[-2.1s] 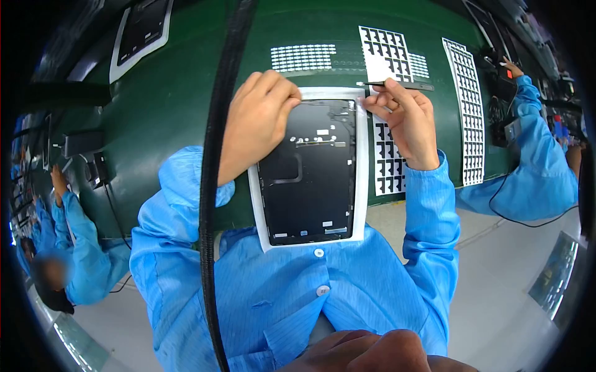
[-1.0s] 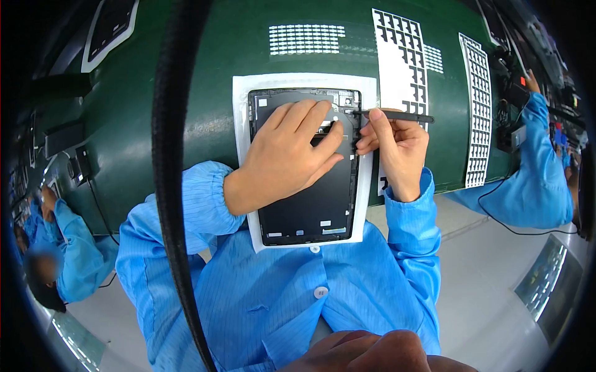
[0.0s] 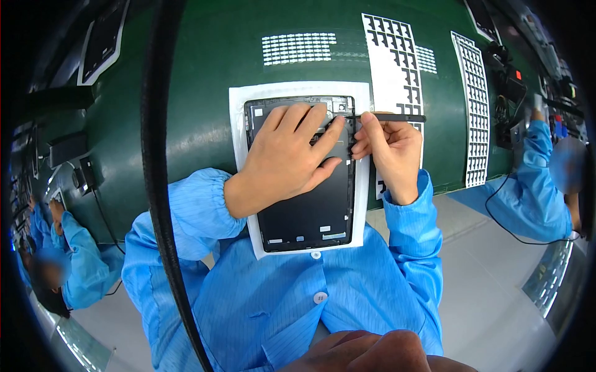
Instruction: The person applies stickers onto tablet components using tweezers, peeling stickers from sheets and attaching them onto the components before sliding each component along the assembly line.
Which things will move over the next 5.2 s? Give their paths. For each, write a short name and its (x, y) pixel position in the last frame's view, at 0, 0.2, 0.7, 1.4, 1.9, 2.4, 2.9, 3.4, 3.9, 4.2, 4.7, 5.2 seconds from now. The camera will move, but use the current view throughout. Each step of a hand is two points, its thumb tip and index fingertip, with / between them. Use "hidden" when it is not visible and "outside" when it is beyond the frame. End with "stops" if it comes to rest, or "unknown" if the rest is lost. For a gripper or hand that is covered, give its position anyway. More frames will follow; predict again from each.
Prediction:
black tweezers: (389, 117) (413, 119) (442, 113) (471, 103) (378, 93) (373, 95) (376, 95) (376, 96) (376, 97) (376, 98) (388, 92) (394, 92)
black T-shaped sticker: hidden hidden hidden (426, 104) (330, 107) stops
left hand: (329, 161)/(341, 124) (330, 161)/(343, 123) (399, 165)/(413, 133) (398, 183)/(415, 140) (314, 174)/(312, 130) (313, 173)/(309, 130) (314, 173)/(311, 130) (315, 174)/(312, 130) (315, 171)/(313, 128) (316, 168)/(320, 119) (319, 165)/(324, 113) (319, 163)/(329, 110)
right hand: (366, 116)/(360, 125) (396, 114)/(387, 119) (426, 114)/(422, 115) (465, 100)/(446, 102) (353, 100)/(351, 107) (348, 101)/(346, 107) (350, 101)/(348, 107) (350, 100)/(349, 108) (349, 102)/(349, 109) (349, 103)/(348, 109) (367, 93)/(361, 100) (372, 91)/(366, 104)

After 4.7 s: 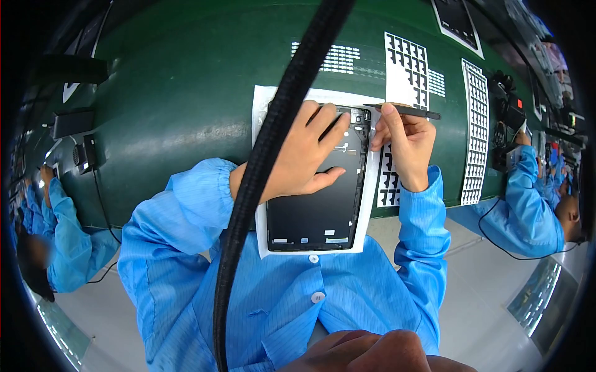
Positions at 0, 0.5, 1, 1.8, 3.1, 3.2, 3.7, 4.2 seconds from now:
black tweezers: (404, 110) (409, 110) (415, 112) (450, 113) (396, 55) (396, 55) (474, 87) (474, 101)
black tablet housing on white foam sheet: (313, 179) (313, 179) (313, 179) (303, 2) outside stops
black tablet housing on white foam sheet: (456, 20) (456, 20) (456, 20) (456, 20) (456, 20) (456, 20) (456, 20) outside
small white sticker: hidden hidden hidden hidden hidden (357, 56) (445, 66) (451, 78)
left hand: (334, 170)/(345, 122) (334, 168)/(350, 120) (297, 170)/(295, 140) outside (367, 102)/(367, 70) (368, 103)/(368, 70) (386, 70)/(377, 39) outside
right hand: (385, 108)/(378, 114) (391, 107)/(382, 118) (397, 108)/(387, 113) (439, 101)/(424, 105) (376, 51)/(375, 65) (377, 52)/(376, 65) (466, 75)/(453, 78) (468, 90)/(457, 91)

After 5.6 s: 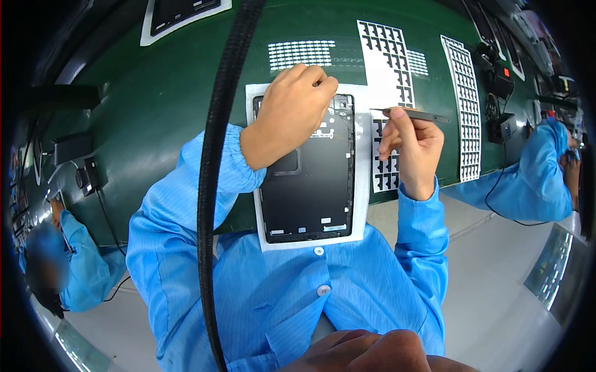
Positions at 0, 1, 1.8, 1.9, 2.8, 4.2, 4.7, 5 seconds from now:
black tweezers: (412, 113) (386, 115) (386, 115) (386, 115) (385, 115) (455, 94) (446, 91) (434, 74)
small white sticker: (370, 109) (343, 113) (343, 113) (343, 112) (343, 114) (345, 114) (345, 114) hidden
left hand: (330, 94)/(328, 89) (322, 150)/(322, 131) (324, 152)/(325, 130) (323, 152)/(324, 131) (325, 151)/(334, 122) (273, 154)/(248, 152) (283, 192)/(261, 196) (382, 145)/(391, 113)
right hand: (395, 110)/(387, 117) (365, 112)/(360, 123) (367, 112)/(360, 122) (366, 111)/(360, 120) (364, 113)/(359, 120) (445, 84)/(436, 86) (432, 82)/(424, 93) (421, 70)/(417, 82)

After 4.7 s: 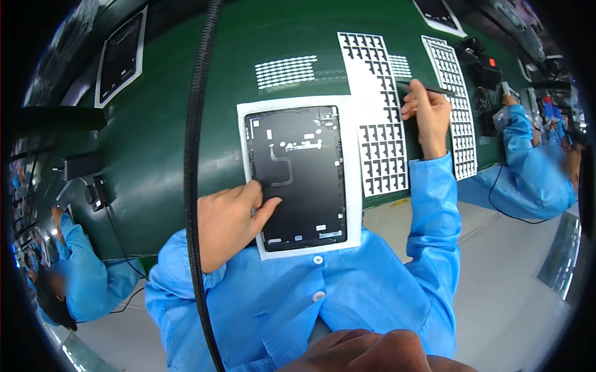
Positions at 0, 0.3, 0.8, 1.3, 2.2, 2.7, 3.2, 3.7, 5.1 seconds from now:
black tweezers: (428, 89) (414, 74) (408, 71) (376, 86) (351, 98) (353, 98) (352, 99) (351, 99) (377, 83)
black T-shaped sticker: hidden hidden (388, 80) (332, 102) (315, 116) stops
left hand: (274, 200)/(255, 204) (365, 149)/(370, 117) (379, 127)/(386, 101) (325, 166)/(327, 138) (303, 168)/(303, 137) stops
right hand: (413, 83)/(407, 95) (400, 72)/(399, 85) (398, 75)/(398, 83) (356, 94)/(353, 102) (330, 106)/(332, 112) (332, 106)/(333, 113) (332, 106)/(332, 113) (331, 106)/(332, 114) (361, 82)/(355, 91)

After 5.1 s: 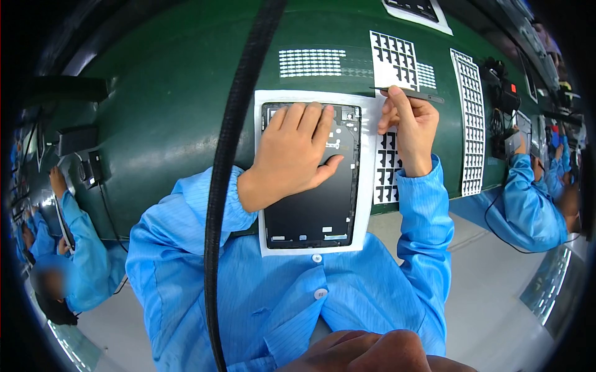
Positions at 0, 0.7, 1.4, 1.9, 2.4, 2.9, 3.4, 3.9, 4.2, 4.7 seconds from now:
black tweezers: (408, 93) (415, 96) (439, 95) (439, 92) (436, 88) (458, 96) (461, 97) (393, 66) (377, 66) (397, 64)
black tablet housing on white foam sheet: (309, 177) (309, 177) (250, 15) (155, 21) stops
black tablet housing on white foam sheet: (413, 8) (413, 8) (413, 8) (413, 8) outside outside (309, 175) stops
left hand: (333, 157)/(334, 111) (274, 176)/(260, 161) (197, 12)/(200, 4) outside outside outside (268, 230)/(276, 193) (316, 151)/(309, 125) (347, 116)/(341, 80) (341, 110)/(341, 84)
right hand: (393, 89)/(384, 97) (399, 92)/(388, 100) (426, 85)/(412, 89) (426, 83)/(411, 89) (425, 78)/(411, 84) (450, 84)/(435, 84) (458, 86)/(442, 83) (373, 68)/(372, 79) (356, 66)/(358, 79) (379, 61)/(372, 76)

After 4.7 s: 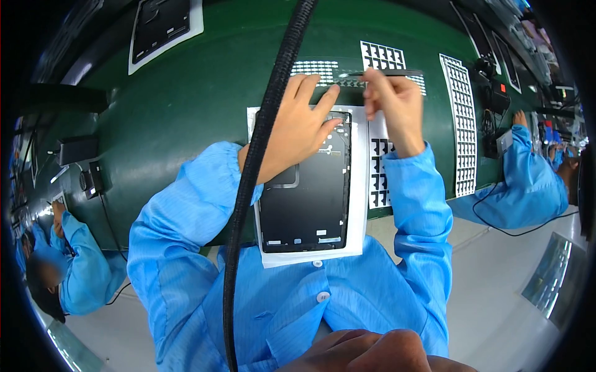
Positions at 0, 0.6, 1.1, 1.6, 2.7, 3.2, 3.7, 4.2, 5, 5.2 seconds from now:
black tweezers: (386, 73) (381, 128) (379, 129) (379, 128) (434, 128) (432, 108) (441, 99) (365, 102) stops
small white sticker: (343, 75) (338, 128) (338, 129) (337, 129) hidden hidden hidden hidden hidden hidden
black T-shaped sticker: hidden hidden hidden hidden hidden (404, 113) (407, 114) (325, 119) stops
left hand: (335, 120)/(334, 95) (316, 127)/(317, 114) (318, 166)/(322, 143) unknown
right hand: (369, 70)/(363, 86) (360, 126)/(355, 133) (359, 127)/(354, 136) (359, 126)/(354, 135) (414, 123)/(408, 128) (418, 109)/(415, 115) (434, 100)/(423, 106) (347, 108)/(345, 116) (345, 109)/(344, 121) (345, 109)/(344, 121)

